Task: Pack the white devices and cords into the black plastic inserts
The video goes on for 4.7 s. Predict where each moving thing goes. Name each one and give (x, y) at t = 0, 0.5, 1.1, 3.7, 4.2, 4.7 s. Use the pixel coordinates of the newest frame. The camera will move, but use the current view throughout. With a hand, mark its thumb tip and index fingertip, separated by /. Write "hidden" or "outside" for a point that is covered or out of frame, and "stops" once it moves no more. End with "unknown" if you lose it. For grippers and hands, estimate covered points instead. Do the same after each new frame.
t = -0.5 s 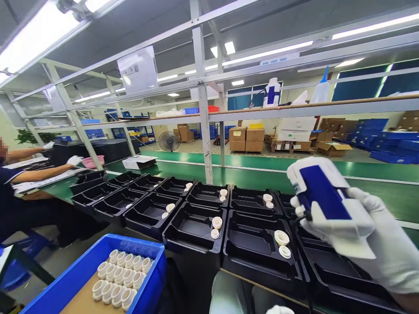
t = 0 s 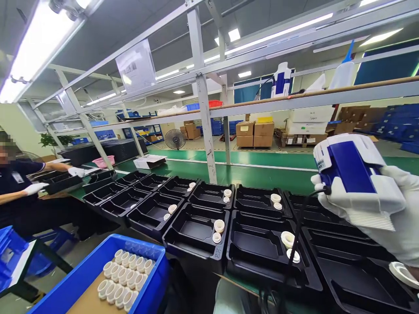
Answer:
white and blue device with black cord: (354, 179) (260, 190) (248, 197) (253, 203) (254, 192) (254, 192)
black plastic insert tray: (259, 203) (259, 203) (259, 203) (260, 202) (249, 186) (241, 176)
right hand: (369, 161)/(341, 154) (268, 199)/(259, 184) (249, 206)/(250, 199) (261, 212)/(266, 218) unknown

